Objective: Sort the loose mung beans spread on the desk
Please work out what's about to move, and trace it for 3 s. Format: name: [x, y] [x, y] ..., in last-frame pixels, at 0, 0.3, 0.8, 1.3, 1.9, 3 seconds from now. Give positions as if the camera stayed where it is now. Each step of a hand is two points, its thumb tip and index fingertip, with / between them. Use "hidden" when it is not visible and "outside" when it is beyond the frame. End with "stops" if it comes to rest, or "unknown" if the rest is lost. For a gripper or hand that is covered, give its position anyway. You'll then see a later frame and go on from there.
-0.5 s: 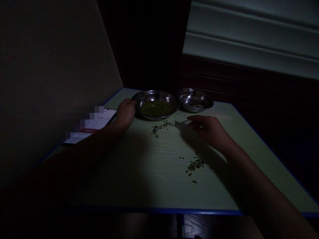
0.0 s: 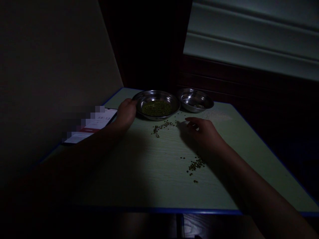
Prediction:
small clear plastic scraper: [182, 123] [182, 123] [183, 124] [183, 124] [191, 119] [180, 134]
right hand: [189, 128]/[181, 121] [188, 129]/[181, 119] [187, 129]/[180, 122] [188, 129]/[182, 121] [194, 122]/[189, 116] [184, 129]/[180, 129]

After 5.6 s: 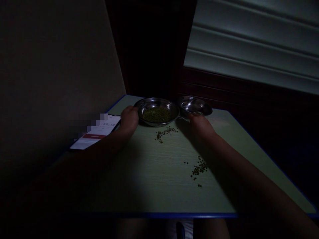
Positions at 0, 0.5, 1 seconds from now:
right hand: [193, 122]/[184, 118] [190, 120]/[179, 117] [187, 121]/[177, 120]

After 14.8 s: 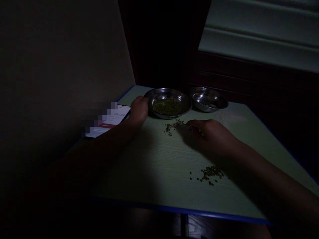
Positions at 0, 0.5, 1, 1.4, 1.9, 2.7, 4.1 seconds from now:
small clear plastic scraper: [184, 127] [179, 130] [180, 133] [177, 133] [173, 130] [184, 149] hidden
right hand: [193, 133]/[185, 130] [186, 136]/[180, 137] [191, 140]/[179, 138] [188, 141]/[178, 139] [183, 139]/[175, 137] [197, 151]/[178, 154] [206, 140]/[189, 141]

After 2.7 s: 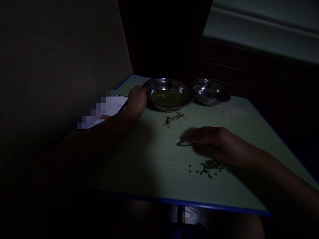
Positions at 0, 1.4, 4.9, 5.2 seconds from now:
small clear plastic scraper: [183, 143] hidden [228, 152] [210, 149]
right hand: [197, 145]/[177, 147] [207, 134]/[189, 134] [233, 163]/[221, 148] [213, 157]/[201, 148]

